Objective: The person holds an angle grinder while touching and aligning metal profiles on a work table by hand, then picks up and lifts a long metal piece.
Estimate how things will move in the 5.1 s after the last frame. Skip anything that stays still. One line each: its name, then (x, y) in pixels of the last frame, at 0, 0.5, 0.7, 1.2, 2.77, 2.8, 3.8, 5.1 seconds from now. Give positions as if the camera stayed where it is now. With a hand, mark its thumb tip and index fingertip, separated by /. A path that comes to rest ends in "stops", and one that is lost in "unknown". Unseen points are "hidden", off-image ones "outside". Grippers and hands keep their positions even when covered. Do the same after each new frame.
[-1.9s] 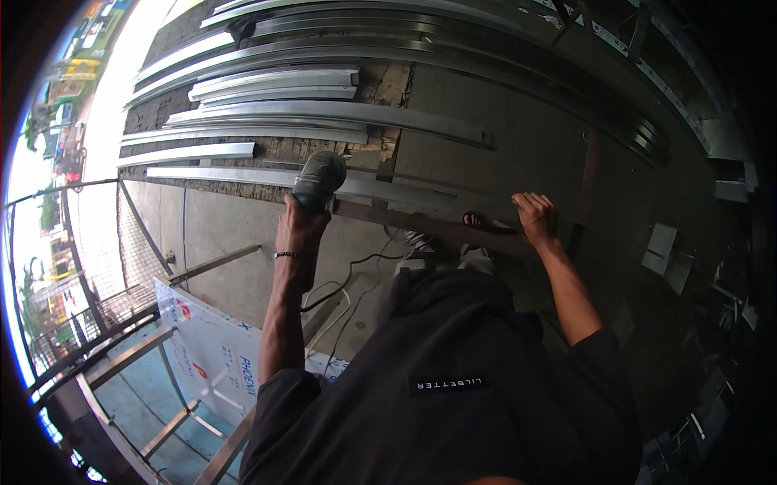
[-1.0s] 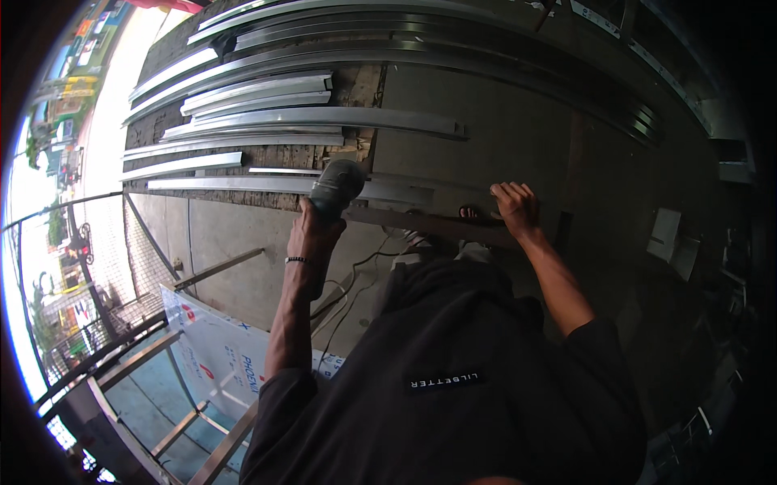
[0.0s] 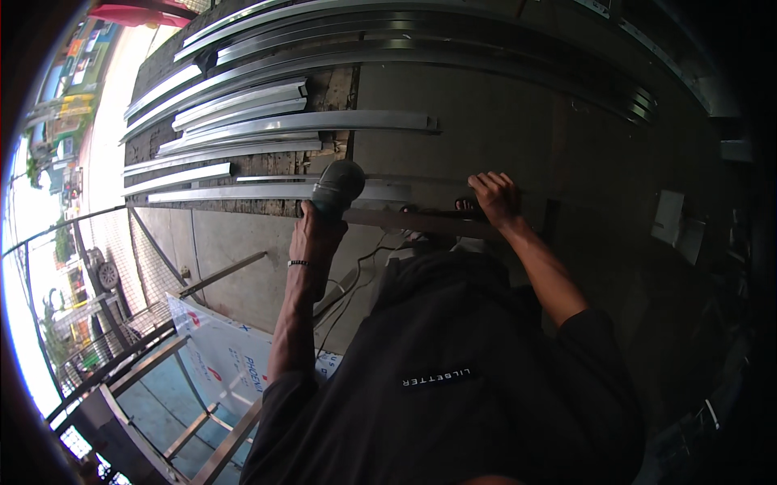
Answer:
angle grinder: (329, 206) (366, 210) (329, 221) (321, 226) (341, 209) (335, 208) (418, 210) (417, 213)
long silver metal profile: (425, 181) (431, 179) (433, 177) (432, 175) (428, 181) (429, 181) (454, 181) (460, 184)
left hand: (340, 224)/(316, 210) (372, 231)/(347, 217) (349, 237)/(326, 224) (336, 242)/(318, 229) (351, 225)/(333, 210) (350, 225)/(332, 211) (419, 230)/(395, 214) (434, 237)/(404, 214)
right hand: (476, 195)/(474, 183) (473, 187)/(471, 182) (446, 178)/(452, 176) (501, 174)/(507, 160) (521, 191)/(521, 189) (521, 190)/(520, 189) (517, 187)/(516, 186) (497, 180)/(502, 179)

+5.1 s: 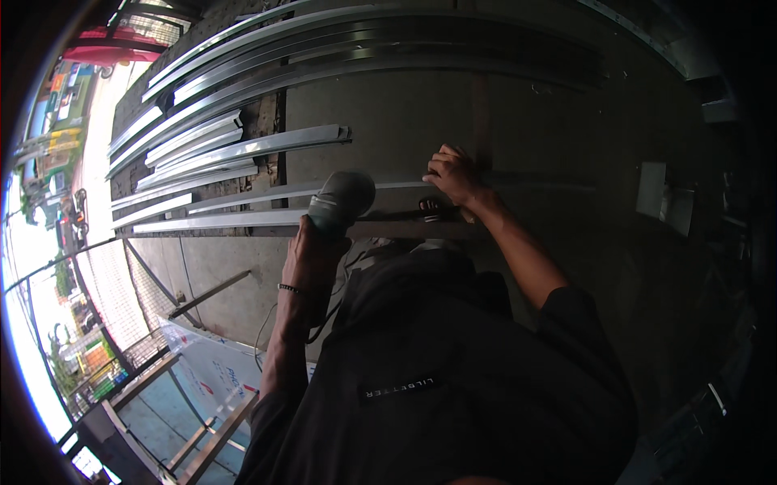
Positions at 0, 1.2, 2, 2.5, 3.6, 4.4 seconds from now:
angle grinder: (330, 219) (301, 236) (302, 233) (304, 225) (331, 227) (403, 217)
long silver metal profile: (388, 186) (387, 183) (377, 190) (375, 191) (379, 197) (373, 197)
left hand: (348, 241)/(321, 222) (312, 259)/(300, 242) (319, 246)/(300, 235) (319, 236)/(292, 227) (345, 242)/(320, 233) (405, 239)/(381, 225)
right hand: (426, 176)/(433, 174) (557, 184)/(560, 176) (547, 191)/(544, 186) stops

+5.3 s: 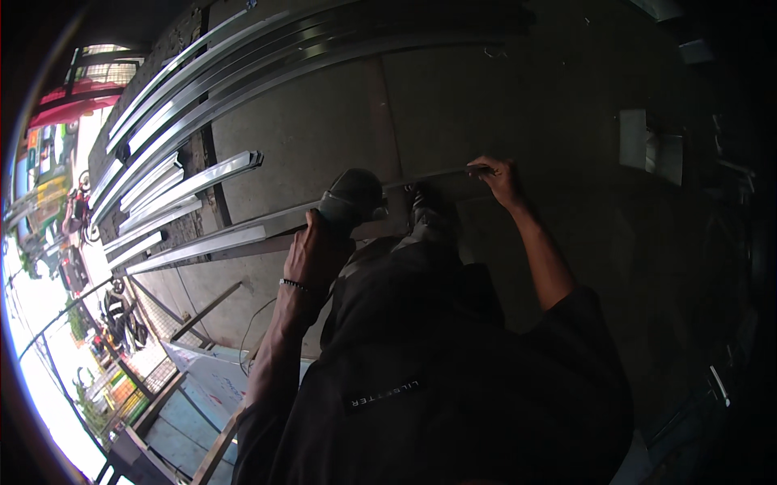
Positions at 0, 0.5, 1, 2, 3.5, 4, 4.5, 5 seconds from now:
angle grinder: (340, 216) (364, 204) (377, 198) (406, 185) (393, 188) (396, 188) (410, 186) (413, 184)
left hand: (345, 236)/(315, 222) (369, 228)/(339, 209) unknown
right hand: (472, 170)/(468, 164) (467, 169)/(462, 164) (457, 169)/(458, 164) (449, 171)/(454, 167) (434, 175)/(432, 176) (433, 177)/(435, 180) stops

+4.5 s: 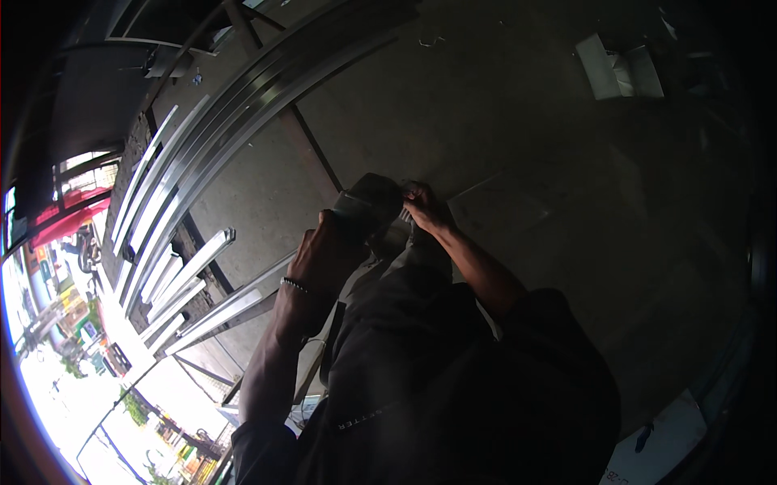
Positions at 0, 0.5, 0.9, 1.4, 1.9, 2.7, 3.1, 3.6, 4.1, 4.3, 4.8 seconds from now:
angle grinder: (353, 221) (354, 218) (331, 221) (270, 293) (274, 312) (269, 337) (267, 351) (265, 345) (263, 354) (264, 358) (268, 371)
long silver metal profile: (277, 267) (277, 267) (272, 264) (291, 252) (284, 257) (272, 265) (271, 266) (270, 266) (270, 266) (270, 265) (264, 268)
left hand: (359, 257)/(335, 235) (360, 253)/(336, 229) (342, 255)/(317, 232) (290, 313)/(278, 302) (293, 326)/(285, 314) (287, 346)/(281, 337) (283, 357)/(278, 350) (281, 350)/(276, 344) (276, 357)/(273, 354) (276, 361)/(274, 358) (279, 373)/(276, 368)
right hand: (394, 195)/(399, 202) (393, 196)/(396, 201) (390, 196)/(393, 203) (397, 185)/(397, 179) (397, 183)/(401, 178) (376, 188)/(376, 180) (333, 217)/(332, 209) (331, 215)/(332, 209) (323, 223)/(325, 217) (322, 226)/(323, 219) (306, 225)/(308, 217)

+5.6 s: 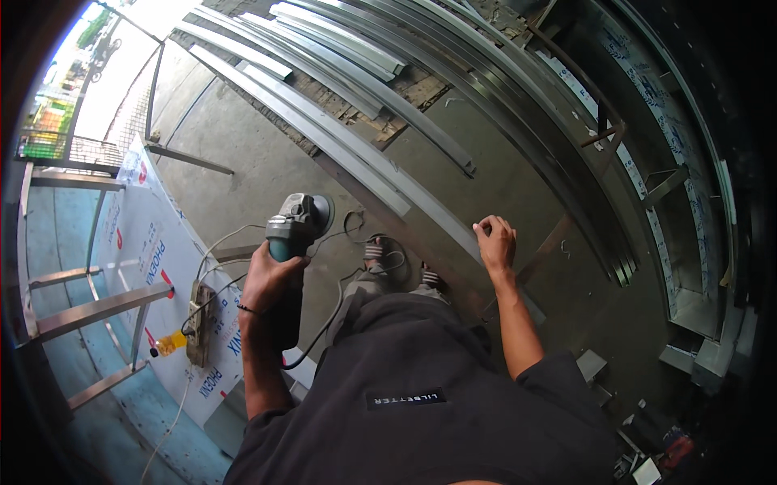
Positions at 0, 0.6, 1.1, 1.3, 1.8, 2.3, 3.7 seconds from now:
angle grinder: (288, 244) (246, 229) (252, 232) (253, 235) (254, 240) (256, 240) (261, 234)
long silver metal profile: (396, 177) (397, 174) (403, 172) (404, 172) (400, 168) (375, 147) (401, 172)
left hand: (304, 259)/(291, 249) (258, 234)/(254, 238) (263, 239)/(260, 242) (264, 242)/(260, 246) (267, 246)/(262, 247) (267, 247)/(262, 248) (272, 244)/(268, 246)
right hand: (471, 228)/(477, 225) (449, 230)/(450, 231) (455, 228)/(459, 230) (458, 227)/(462, 226) (450, 215)/(455, 215) (458, 211)/(457, 213) (441, 220)/(452, 204)

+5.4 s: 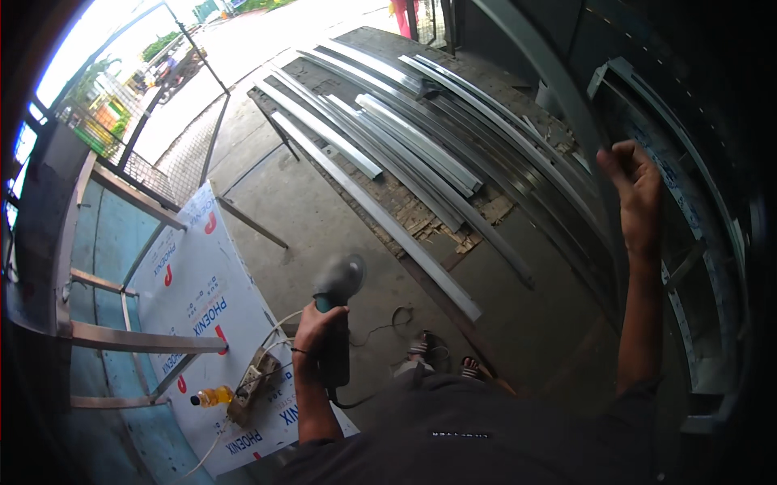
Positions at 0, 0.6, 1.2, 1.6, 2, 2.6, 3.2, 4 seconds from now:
angle grinder: (333, 303) (323, 274) (316, 259) (297, 268) (305, 277) (335, 300) (367, 321) hidden
long silver metal profile: (583, 121) (735, 158) (614, 268) (521, 306) (511, 307) (524, 323) (530, 330) (534, 347)
left hand: (346, 308)/(340, 310) (333, 280)/(330, 284) (322, 270)/(317, 276) (304, 276)/(298, 285) (312, 286)/(307, 293) (344, 310)/(334, 316) (374, 334)/(363, 338) unknown

